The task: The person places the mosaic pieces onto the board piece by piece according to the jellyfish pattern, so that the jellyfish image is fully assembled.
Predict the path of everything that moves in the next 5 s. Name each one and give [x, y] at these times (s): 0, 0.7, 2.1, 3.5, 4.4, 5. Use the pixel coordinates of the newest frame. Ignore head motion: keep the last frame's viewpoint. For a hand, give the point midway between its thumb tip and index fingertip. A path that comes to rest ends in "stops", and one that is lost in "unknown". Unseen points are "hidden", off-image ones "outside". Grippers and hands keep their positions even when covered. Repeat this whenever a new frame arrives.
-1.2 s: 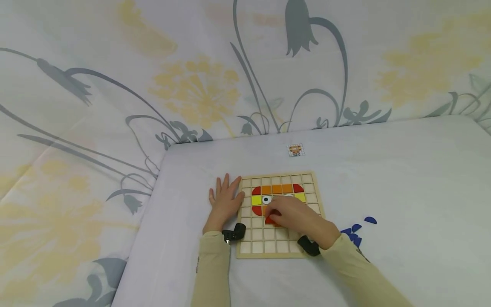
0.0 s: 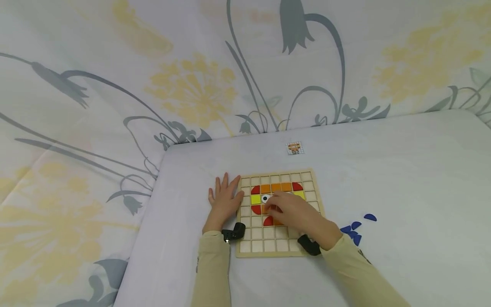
blue semicircle tile: [370, 217] [370, 217] [370, 217] [312, 213] [269, 231] [270, 234]
right hand: [268, 213] [304, 215] [370, 218] [309, 215] [268, 229] [267, 229]

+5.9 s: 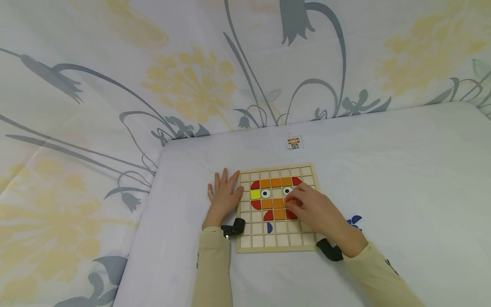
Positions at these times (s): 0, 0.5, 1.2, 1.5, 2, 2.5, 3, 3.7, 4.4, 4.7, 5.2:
blue semicircle tile: [356, 218] [356, 218] [356, 218] [356, 218] [356, 215] [348, 214] [315, 211] [281, 224] [270, 240] stops
right hand: [288, 206] [323, 211] [356, 217] [357, 219] [354, 215] [344, 214] [314, 211] [279, 220] [269, 234] [270, 234] [278, 220]

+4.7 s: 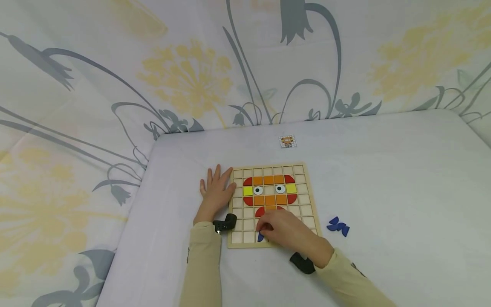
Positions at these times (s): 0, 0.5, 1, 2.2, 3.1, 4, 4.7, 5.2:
blue semicircle tile: [331, 228] [331, 228] [331, 228] [331, 228] [330, 226] [333, 213] [305, 211] [287, 210]
right hand: [261, 230] [270, 217] [291, 204] [332, 223] [332, 227] [330, 214] [302, 208] [285, 205]

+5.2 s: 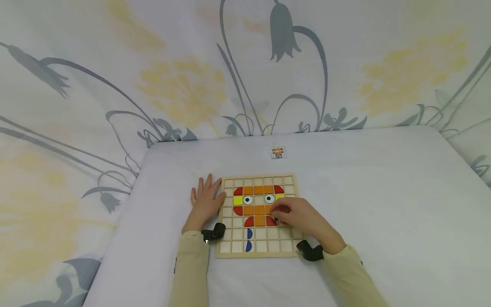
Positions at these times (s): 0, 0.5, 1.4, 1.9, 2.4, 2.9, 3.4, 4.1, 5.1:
blue semicircle tile: [275, 218] [267, 225] [261, 234] stops
right hand: [273, 214] [266, 221] [258, 229] [260, 229] [260, 231] [260, 234] [272, 219] [305, 217] [313, 226]

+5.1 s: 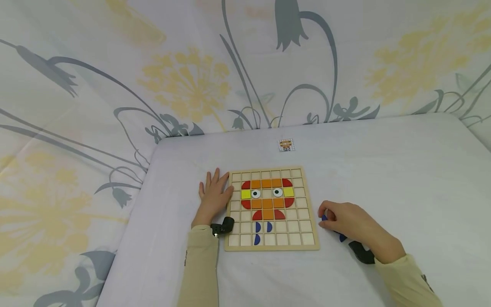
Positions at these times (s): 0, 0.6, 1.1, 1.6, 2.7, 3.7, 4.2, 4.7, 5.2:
blue semicircle tile: [324, 218] [324, 213] [305, 216] [284, 228] [271, 236] stops
right hand: [321, 220] [323, 214] [305, 217] [283, 229] [269, 236] [276, 227] [296, 220] [328, 224] [336, 236]

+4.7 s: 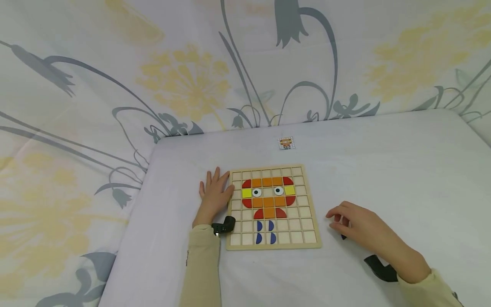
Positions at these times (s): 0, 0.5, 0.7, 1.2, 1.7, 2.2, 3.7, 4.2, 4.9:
blue semicircle tile: [341, 230] [341, 230] [342, 229] [334, 223] [325, 215] [310, 204] [286, 222] [285, 222] [283, 226]
right hand: [330, 222] [338, 234] [338, 231] [332, 225] [324, 217] [306, 207] [285, 222] [283, 223] [280, 220]

